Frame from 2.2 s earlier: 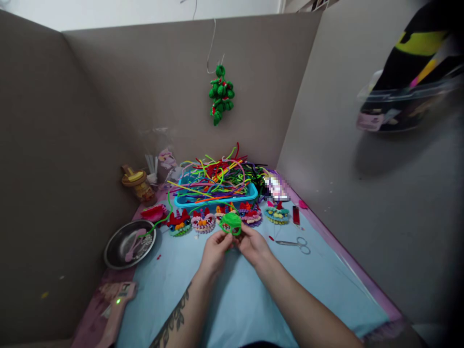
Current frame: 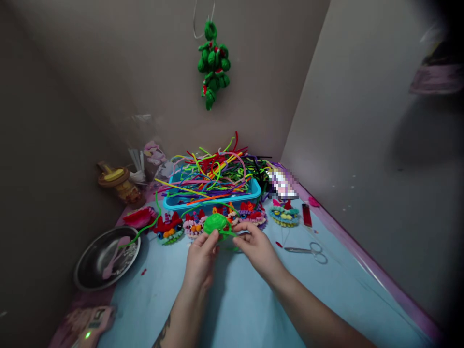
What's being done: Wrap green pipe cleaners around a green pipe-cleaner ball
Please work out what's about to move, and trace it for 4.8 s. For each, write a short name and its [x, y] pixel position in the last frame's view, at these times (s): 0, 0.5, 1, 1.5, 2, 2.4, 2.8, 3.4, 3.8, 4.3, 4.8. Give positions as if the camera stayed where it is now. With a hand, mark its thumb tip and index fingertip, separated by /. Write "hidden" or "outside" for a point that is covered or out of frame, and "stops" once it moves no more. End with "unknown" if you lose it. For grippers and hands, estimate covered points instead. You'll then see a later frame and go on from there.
green pipe-cleaner ball: [216, 225] [211, 224] [223, 230] [231, 236] [225, 233] [223, 232] [222, 232] [228, 228] stops
left hand: [219, 230]/[219, 232] [215, 229]/[211, 236] [223, 233]/[222, 233] [228, 239]/[230, 235] [223, 235]/[222, 233] [225, 234]/[223, 235] [226, 235]/[223, 240] [225, 233]/[228, 230] [227, 235]/[229, 234] stops
right hand: [232, 239]/[234, 231] [241, 236]/[239, 237] [247, 228]/[246, 229] [239, 237]/[238, 238] [241, 234]/[237, 234] [238, 242]/[234, 236] [228, 255]/[218, 259] [239, 237]/[234, 240] [239, 234]/[239, 235] stops

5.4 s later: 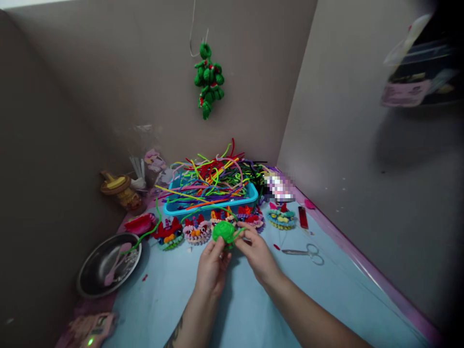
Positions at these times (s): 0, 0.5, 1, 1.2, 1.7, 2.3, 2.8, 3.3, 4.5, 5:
left hand: [225, 237]/[224, 238] [227, 239]/[230, 236] [227, 238]/[229, 234] [229, 241]/[232, 236] [229, 241]/[230, 235] [227, 245]/[230, 237] [224, 244]/[226, 237] [215, 237]/[219, 230] [217, 239]/[207, 226] [217, 239]/[206, 227]
right hand: [233, 238]/[234, 240] [242, 230]/[242, 237] [235, 235]/[237, 243] [236, 233]/[238, 244] [231, 239]/[229, 237] [231, 243]/[227, 238] [232, 241]/[232, 248] [242, 236]/[236, 236] [226, 233]/[229, 239] [225, 238]/[226, 245]

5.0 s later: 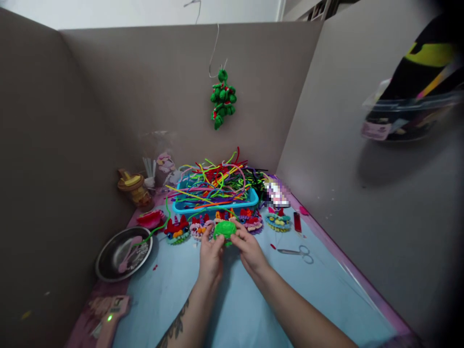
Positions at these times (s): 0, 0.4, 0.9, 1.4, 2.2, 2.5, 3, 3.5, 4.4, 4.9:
left hand: [223, 235]/[212, 225] [223, 235]/[215, 224] [229, 237]/[228, 235] [221, 233]/[220, 233] [223, 235]/[222, 242] [223, 234]/[222, 239] [225, 235]/[223, 238] [225, 235]/[222, 242] [224, 235]/[223, 238] [219, 232]/[224, 231]
right hand: [231, 234]/[230, 241] [233, 234]/[233, 240] [232, 236]/[235, 243] [239, 233]/[237, 230] [243, 237]/[236, 236] [241, 236]/[237, 238] [241, 235]/[239, 235] [245, 237]/[236, 238] [240, 240]/[237, 240] [236, 239]/[235, 241]

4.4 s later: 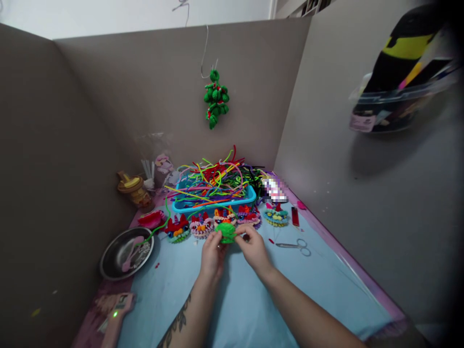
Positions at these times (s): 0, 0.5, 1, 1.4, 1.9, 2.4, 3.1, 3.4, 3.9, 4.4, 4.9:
right hand: [238, 235]/[235, 235] [234, 235]/[234, 237] [238, 228]/[237, 230] [238, 229]/[237, 235] [236, 234]/[232, 233] [231, 239]/[227, 242] [238, 234]/[235, 235] [236, 234]/[232, 234] stops

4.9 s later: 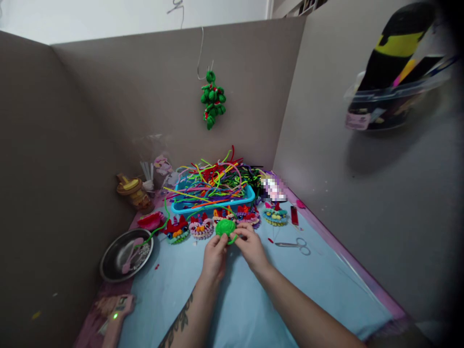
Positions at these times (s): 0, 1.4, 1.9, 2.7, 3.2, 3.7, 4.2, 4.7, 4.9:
green pipe-cleaner ball: [226, 229] [228, 229] [228, 228] [253, 211] [239, 226] [238, 228] [224, 189] [220, 199] [221, 206]
left hand: [227, 234]/[228, 234] [224, 232]/[227, 230] [226, 234]/[228, 233] [223, 234]/[225, 238] [241, 245]/[237, 235] [235, 239]/[223, 230] [227, 211]/[211, 186] [231, 211]/[223, 187] [231, 218]/[230, 192]
right hand: [231, 233]/[230, 236] [232, 231]/[233, 238] [233, 230]/[232, 237] [258, 218]/[255, 219] [247, 236]/[246, 229] [247, 234]/[243, 228] [236, 191]/[236, 195] [231, 190]/[225, 192] [234, 196]/[221, 193]

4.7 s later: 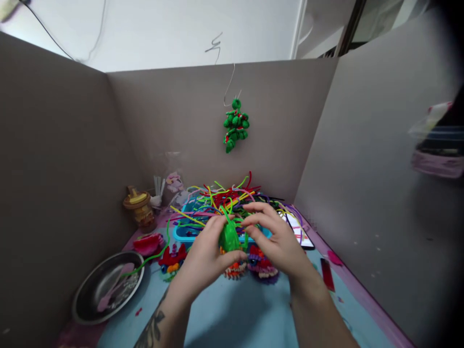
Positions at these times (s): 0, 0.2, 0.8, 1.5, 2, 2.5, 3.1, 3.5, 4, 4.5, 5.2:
green pipe-cleaner ball: [231, 237] [231, 247] [233, 247] [233, 243] [234, 232] [232, 240] [232, 240] [231, 241] [229, 236] [227, 231] [225, 226]
left hand: [244, 256]/[237, 220] [243, 269]/[245, 229] [243, 271]/[243, 229] [244, 266]/[243, 227] [238, 245]/[237, 216] [239, 246]/[239, 228] [239, 252]/[239, 224] [240, 252]/[241, 228] [239, 247]/[237, 223] [237, 242]/[234, 219] [233, 233]/[227, 212]
right hand: [247, 227]/[239, 229] [250, 237]/[234, 231] [247, 234]/[245, 238] [238, 236]/[242, 242] [239, 225]/[241, 233] [236, 230]/[238, 237] [252, 233]/[243, 236] [255, 234]/[245, 241] [244, 230]/[239, 233] [247, 243]/[238, 229] [240, 230]/[235, 233]

